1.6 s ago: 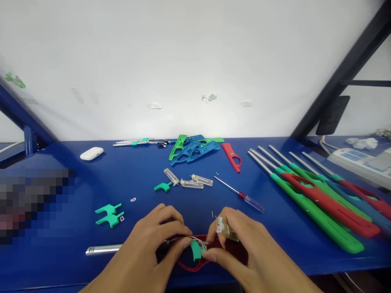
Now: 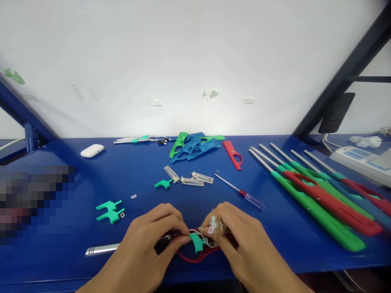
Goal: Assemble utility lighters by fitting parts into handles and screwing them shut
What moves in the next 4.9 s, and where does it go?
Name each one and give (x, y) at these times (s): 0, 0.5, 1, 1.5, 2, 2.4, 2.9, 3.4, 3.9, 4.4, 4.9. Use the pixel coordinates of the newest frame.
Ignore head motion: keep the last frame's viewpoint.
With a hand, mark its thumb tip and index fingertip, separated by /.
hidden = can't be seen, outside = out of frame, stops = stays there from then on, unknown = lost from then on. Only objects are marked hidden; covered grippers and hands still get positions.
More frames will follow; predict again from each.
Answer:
clear fuel tank with white valve: (218, 226) (212, 226) (211, 226) (217, 232) (221, 224) (230, 212) (221, 224) (221, 225) (220, 227) stops
left hand: (183, 231)/(187, 244) (179, 228)/(182, 243) (178, 227)/(179, 243) (177, 235)/(186, 251) (192, 225)/(200, 238) (191, 230)/(201, 240) (193, 228)/(204, 237) (194, 228)/(206, 237) (194, 229)/(206, 237) (194, 232)/(206, 239) (195, 233)/(207, 240)
right hand: (214, 224)/(213, 241) (222, 219)/(216, 239) (222, 219)/(214, 238) (217, 222)/(212, 240) (210, 223)/(220, 238) (232, 221)/(223, 205) (226, 224)/(214, 225) (227, 225)/(214, 223) (225, 226)/(212, 224) (225, 226)/(211, 227) (221, 226)/(212, 235)

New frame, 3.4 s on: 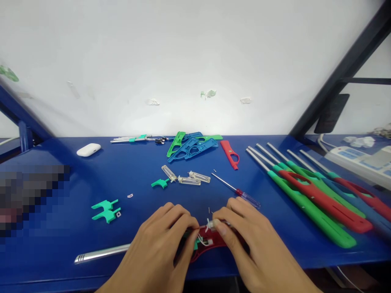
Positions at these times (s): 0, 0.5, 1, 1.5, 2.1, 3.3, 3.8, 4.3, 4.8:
clear fuel tank with white valve: (216, 224) (215, 226) (214, 227) (215, 228) (219, 225) (214, 232) (220, 230) (217, 231) (214, 231)
left hand: (189, 227)/(201, 236) (190, 228)/(202, 235) (190, 231)/(201, 238) (191, 231)/(203, 239) (187, 235)/(201, 231) (188, 245)/(202, 240) (192, 249)/(197, 220) (189, 243)/(193, 209) (191, 244)/(191, 216)
right hand: (222, 224)/(210, 222) (221, 225)/(208, 223) (220, 225)/(207, 226) (217, 225)/(207, 233) (216, 222)/(212, 229) (216, 228)/(209, 236) (253, 195)/(247, 191) (201, 255)/(186, 239) (203, 254)/(187, 237)

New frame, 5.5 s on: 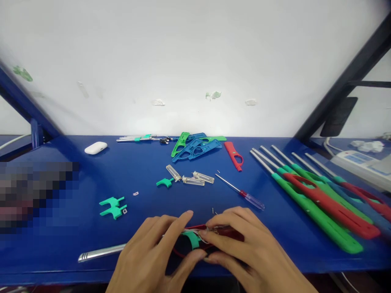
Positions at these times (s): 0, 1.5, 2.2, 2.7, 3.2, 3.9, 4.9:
red lighter body with metal tube: (177, 238) (179, 229) (179, 228) (179, 228) (178, 228) (171, 232) (173, 231)
clear fuel tank with white valve: (219, 230) (222, 220) (222, 220) (222, 220) (222, 220) (222, 220) hidden
red handle cover half: (234, 155) (234, 155) (229, 159) (227, 156) (219, 157) (220, 173) (206, 226)
left hand: (198, 243)/(190, 214) (196, 232)/(195, 223) (197, 235)/(194, 222) (196, 233)/(195, 220) (196, 232)/(195, 222) (173, 216)/(181, 191) unknown
right hand: (208, 254)/(194, 237) (242, 193)/(229, 182) (230, 158)/(227, 151) (227, 165)/(224, 157) (219, 161)/(217, 155) (211, 202)/(203, 207) (216, 236)/(210, 213)

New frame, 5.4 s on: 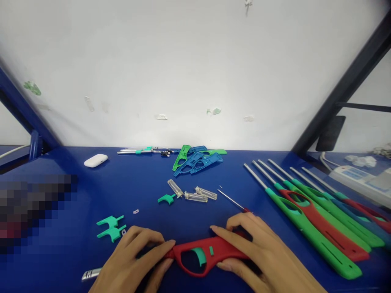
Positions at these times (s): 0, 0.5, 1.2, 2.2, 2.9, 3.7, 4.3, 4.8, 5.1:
red lighter body with metal tube: (177, 256) (177, 254) (178, 256) (180, 257) (182, 259) (186, 262) (188, 262) (187, 251) (192, 242)
red handle cover half: (212, 251) (211, 250) (214, 252) (216, 253) (217, 257) (224, 260) (227, 263) (230, 256) (235, 251)
right hand: (228, 258)/(213, 230) (222, 255)/(209, 231) (225, 257)/(213, 232) (227, 256)/(216, 240) (235, 258)/(217, 237) (236, 272)/(223, 246) (236, 275)/(225, 249) (254, 261)/(233, 247) (258, 257)/(239, 243)

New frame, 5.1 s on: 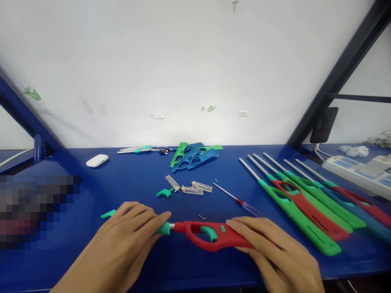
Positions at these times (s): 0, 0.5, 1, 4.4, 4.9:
red lighter body with metal tube: (186, 229) (195, 221) (196, 229) (164, 248) (168, 251)
red handle cover half: (223, 234) (231, 230) (232, 237) (191, 248) (194, 249)
screwdriver with red and purple handle: (239, 201) (239, 201) (239, 201) (254, 193) (242, 207)
left hand: (158, 224)/(171, 217) (164, 215)/(192, 206) (169, 225)/(189, 223) (174, 233)/(189, 220) (192, 208)/(197, 218)
right hand: (246, 240)/(228, 228) (244, 241)/(232, 217) (239, 239)/(229, 220) (264, 202)/(258, 195) (257, 210)/(249, 207)

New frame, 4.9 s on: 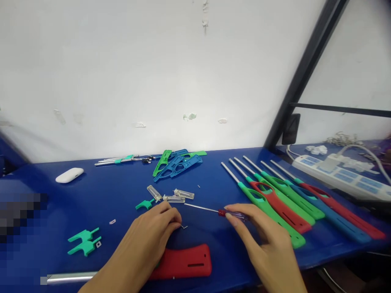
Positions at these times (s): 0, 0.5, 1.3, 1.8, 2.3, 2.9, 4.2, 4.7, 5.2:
red lighter body with metal tube: (145, 269) (145, 269) (145, 269) (145, 269) (145, 269) (145, 269) (137, 271) (134, 273) (134, 274)
red handle cover half: (172, 262) (172, 262) (172, 262) (172, 262) (172, 262) (172, 262) (166, 263) (164, 265) (163, 264)
screwdriver with red and purple handle: (221, 212) (224, 212) (217, 227) (215, 229) (220, 228) (222, 229) hidden hidden (209, 245)
small screw: (181, 225) (180, 219) (160, 213) (170, 226) (173, 229) (175, 231) hidden hidden hidden
left hand: (174, 218)/(180, 228) (172, 215)/(177, 223) (160, 215)/(167, 205) (169, 219)/(168, 222) (172, 225)/(173, 230) (175, 227)/(176, 233) (202, 253)/(222, 239) (206, 256)/(220, 242) (210, 264)/(223, 247)
right hand: (233, 214)/(226, 212) (236, 215)/(231, 211) (230, 226)/(222, 226) (229, 230)/(220, 231) (232, 224)/(224, 225) (235, 225)/(226, 228) unknown

